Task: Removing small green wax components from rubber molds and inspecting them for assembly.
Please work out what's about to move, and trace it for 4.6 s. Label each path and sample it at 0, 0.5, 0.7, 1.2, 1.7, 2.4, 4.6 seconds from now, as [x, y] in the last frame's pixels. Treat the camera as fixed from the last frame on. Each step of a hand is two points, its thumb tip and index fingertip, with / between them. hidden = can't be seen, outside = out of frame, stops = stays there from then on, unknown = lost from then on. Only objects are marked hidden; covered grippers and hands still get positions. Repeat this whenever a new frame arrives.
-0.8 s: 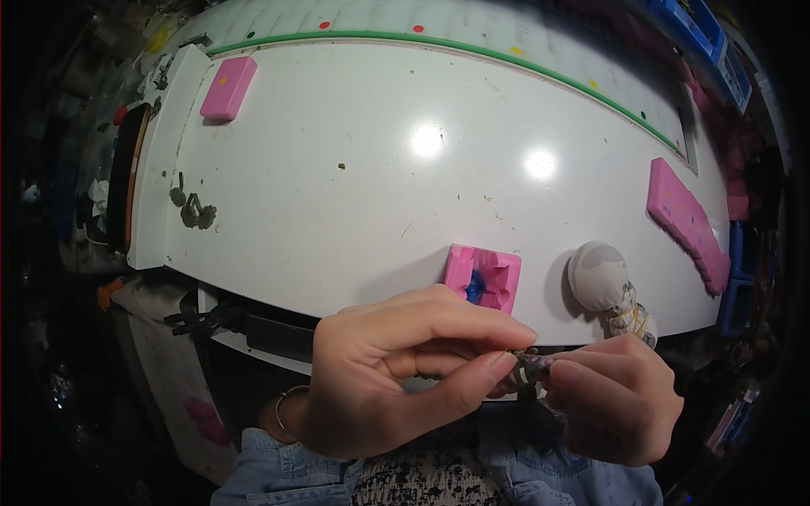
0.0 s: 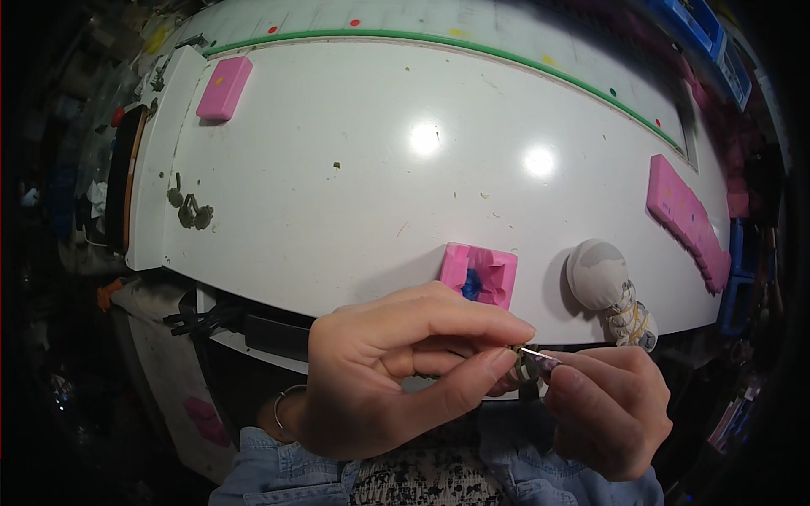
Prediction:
small green wax component: [519, 361] [525, 359] [526, 360] [526, 361] [527, 371] [530, 360] [536, 366]
metal craft knife: [542, 362] [543, 364] [542, 366] [544, 379] [545, 391] hidden [555, 391]
left hand: [491, 357]/[507, 329] [494, 353]/[507, 328] [497, 357]/[512, 333] [497, 361]/[519, 340] [501, 369]/[517, 347] [497, 359]/[518, 336] [510, 365]/[524, 342]
right hand: [542, 385]/[566, 373] [541, 382]/[559, 371] [539, 382]/[554, 374] [527, 404]/[545, 388] [536, 421]/[567, 402] [531, 391]/[541, 390] [540, 421]/[566, 405]

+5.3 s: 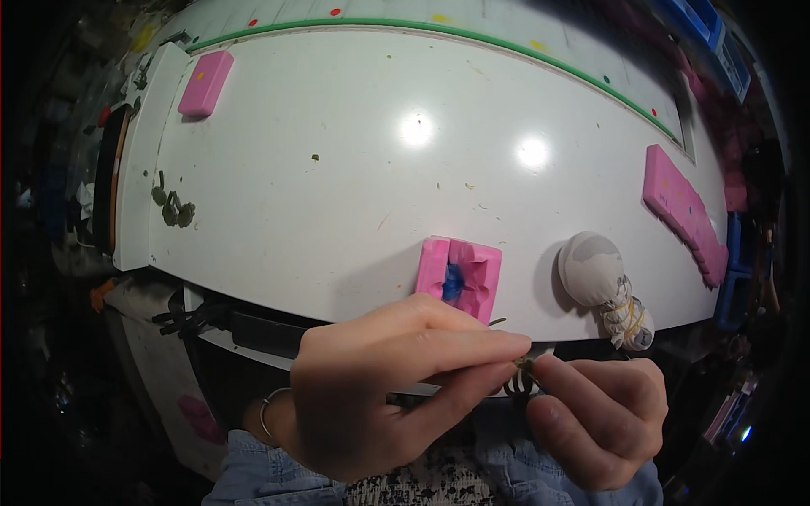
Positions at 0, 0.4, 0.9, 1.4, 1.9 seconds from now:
metal craft knife: [550, 401] [553, 401] [537, 419] [523, 435] hidden
left hand: [500, 365]/[516, 342] [501, 368]/[512, 348] [484, 376]/[486, 357] [469, 383]/[515, 352] [477, 396]/[485, 347]
right hand: [529, 400]/[539, 404] [534, 434]/[567, 413] [524, 388]/[526, 362] [532, 406]/[498, 367] [500, 380]/[525, 346]

